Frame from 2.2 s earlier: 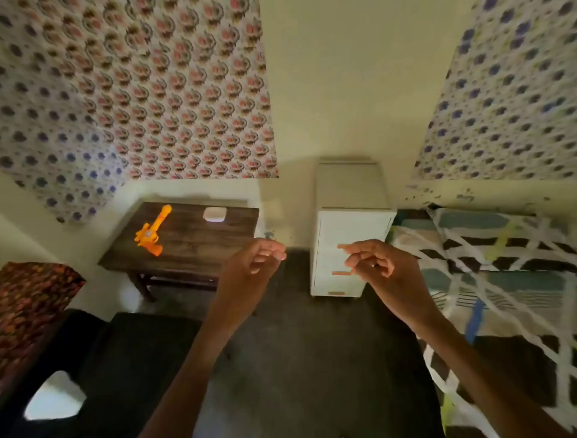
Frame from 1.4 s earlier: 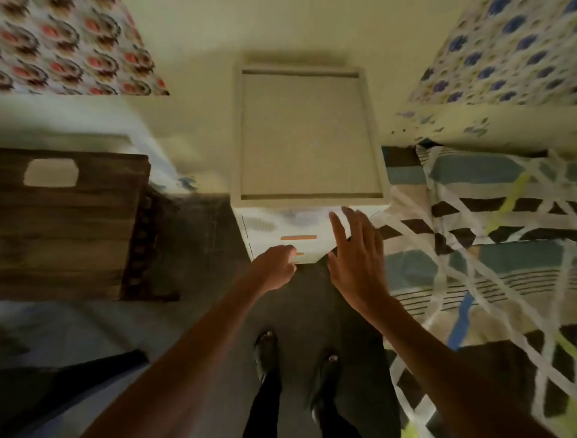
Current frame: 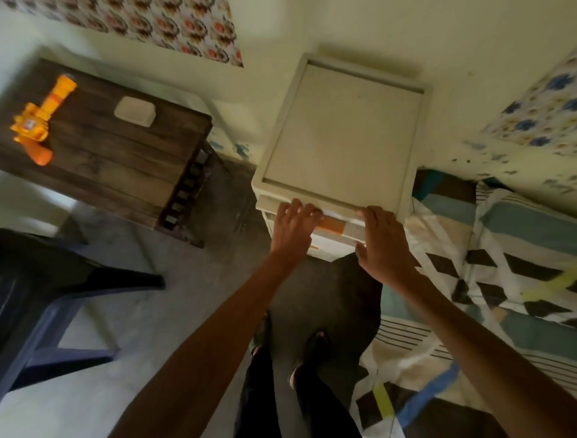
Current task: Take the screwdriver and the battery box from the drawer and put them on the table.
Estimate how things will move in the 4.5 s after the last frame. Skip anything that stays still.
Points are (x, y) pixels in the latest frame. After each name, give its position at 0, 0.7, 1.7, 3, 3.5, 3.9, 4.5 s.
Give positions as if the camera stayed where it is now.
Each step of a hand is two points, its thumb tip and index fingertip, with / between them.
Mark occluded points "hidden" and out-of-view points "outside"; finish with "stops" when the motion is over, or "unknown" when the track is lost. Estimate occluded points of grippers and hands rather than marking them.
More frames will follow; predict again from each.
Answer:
white cabinet flap door with orange handle: (329, 224) (322, 220) (322, 220) (322, 220) (326, 225) (316, 240) (313, 235)
yellow screwdriver: hidden (278, 216) (279, 244) (334, 159) (329, 166) stops
small blue-rimmed battery box: hidden (306, 220) (303, 236) (367, 174) stops
left hand: (306, 229)/(317, 220) (280, 245)/(284, 247) (282, 250)/(283, 250) (327, 172)/(322, 172) (320, 239)/(319, 219) (309, 272)/(312, 250) (298, 280)/(305, 251)
right hand: (353, 249)/(360, 215) (317, 261)/(320, 254) (313, 246)/(311, 248) (377, 189)/(376, 192) (370, 239)/(376, 216) (373, 246)/(376, 217) (355, 253)/(380, 219)

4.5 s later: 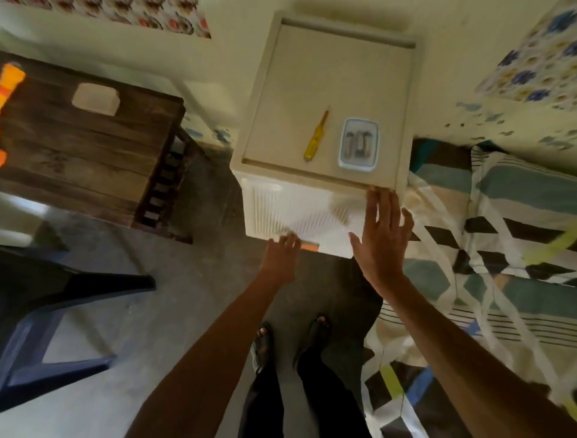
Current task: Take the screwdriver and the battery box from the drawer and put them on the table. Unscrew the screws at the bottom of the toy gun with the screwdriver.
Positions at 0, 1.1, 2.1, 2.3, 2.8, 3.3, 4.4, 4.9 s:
yellow screwdriver: (316, 137) (316, 137) (264, 120) (188, 121) (52, 126) (98, 143) stops
small blue-rimmed battery box: (359, 144) (359, 144) (319, 125) (242, 109) (83, 118) (128, 150) (126, 146) (126, 146)
left hand: (293, 267)/(297, 235) (294, 206)/(293, 199) (266, 137)/(260, 144) (192, 142)/(191, 145) (56, 146)/(50, 145) (95, 155)/(95, 155) (36, 111)/(33, 106) outside
right hand: (352, 231)/(376, 191) (375, 201)/(392, 181) (328, 133)/(338, 138) (252, 115)/(262, 121) (88, 130)/(80, 131) (130, 165)/(128, 164) (77, 113)/(79, 115) outside

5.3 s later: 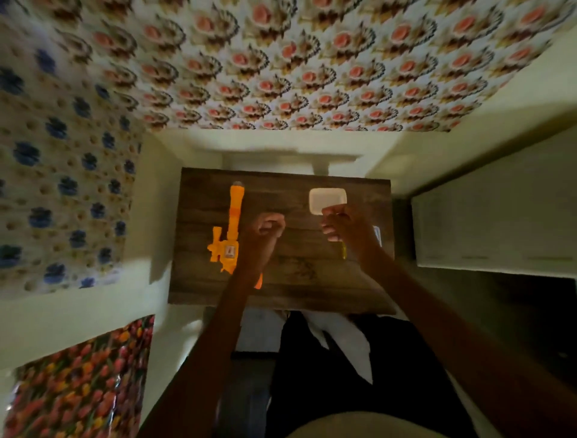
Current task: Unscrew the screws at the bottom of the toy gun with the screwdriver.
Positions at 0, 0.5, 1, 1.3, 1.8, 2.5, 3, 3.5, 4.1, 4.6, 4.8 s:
yellow screwdriver: (343, 250) (343, 250) (343, 250) (343, 250) (343, 250) (343, 250) (343, 250) (343, 250) (331, 255) (265, 278) (260, 278)
orange toy gun: (229, 251) (229, 251) (229, 251) (229, 251) (229, 251) (229, 251) (230, 253) (241, 250) (241, 246) (239, 238) (237, 232)
left hand: (282, 222)/(283, 217) (287, 214)/(290, 208) (279, 221)/(279, 218) (272, 219)/(273, 215) (267, 222)/(270, 219) (235, 279)/(236, 280) (234, 283)/(236, 283) (255, 275)/(252, 269) (256, 272)/(253, 262) (242, 264)/(248, 253) (239, 259)/(242, 248)
right hand: (325, 214)/(325, 216) (327, 211)/(326, 213) (316, 213)/(314, 215) (302, 217)/(299, 218) (284, 219)/(282, 218) (257, 280)/(259, 273) (250, 291)/(251, 272) (324, 274)/(326, 264) (332, 264)/(333, 259) (269, 283)/(271, 284) (258, 280)/(265, 280)

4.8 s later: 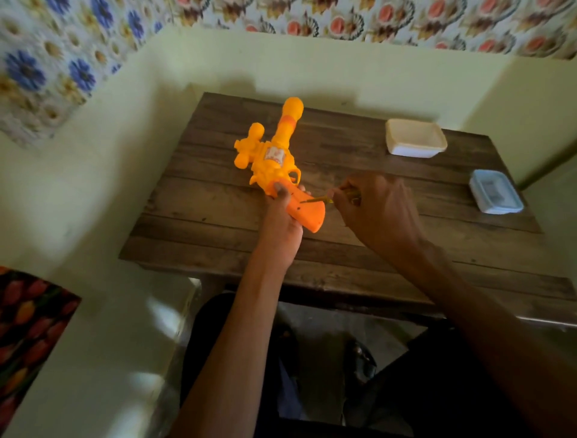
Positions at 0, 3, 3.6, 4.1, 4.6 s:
yellow screwdriver: (328, 199) hidden hidden hidden (309, 197)

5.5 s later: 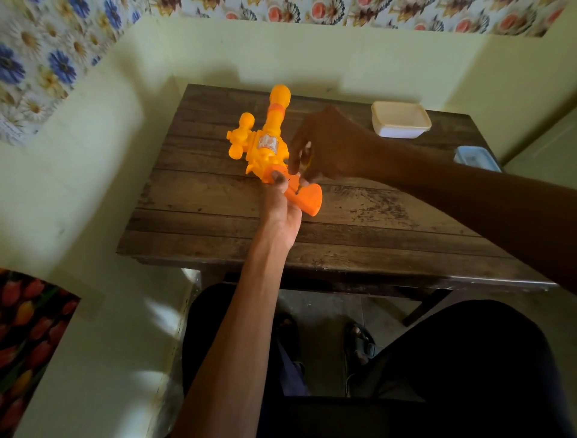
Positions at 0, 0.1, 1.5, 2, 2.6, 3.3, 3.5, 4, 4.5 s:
yellow screwdriver: (305, 164) (303, 175) (301, 180) (302, 177) (302, 174) (306, 178) (309, 176) (320, 170) (312, 172)
right hand: (297, 183)/(295, 168) (291, 173)/(302, 162) (298, 167)/(301, 166) unknown

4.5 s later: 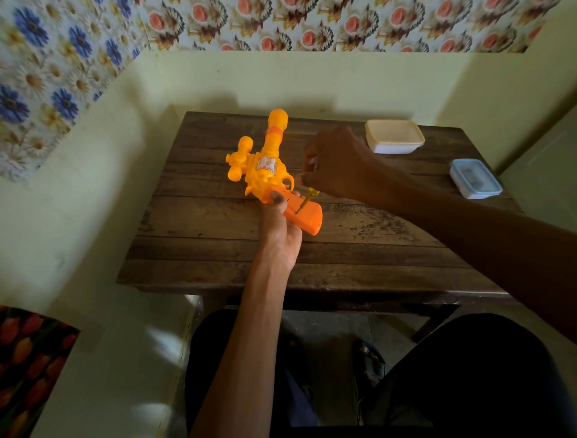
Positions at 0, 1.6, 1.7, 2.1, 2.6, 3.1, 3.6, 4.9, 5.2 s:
yellow screwdriver: (310, 194) (309, 186) (311, 184) (328, 182) (360, 196) (376, 204) stops
orange toy gun: (266, 170) hidden (267, 169) (268, 170) (274, 168) (292, 151) (332, 161) (276, 160) (277, 160)
right hand: (302, 172)/(305, 171) (307, 189)/(297, 174) (312, 185)/(300, 171) (334, 174)/(334, 167) (368, 202)/(362, 195) (326, 184)/(308, 185) (336, 203)/(319, 201) (419, 209)/(406, 206) (437, 213)/(430, 203)

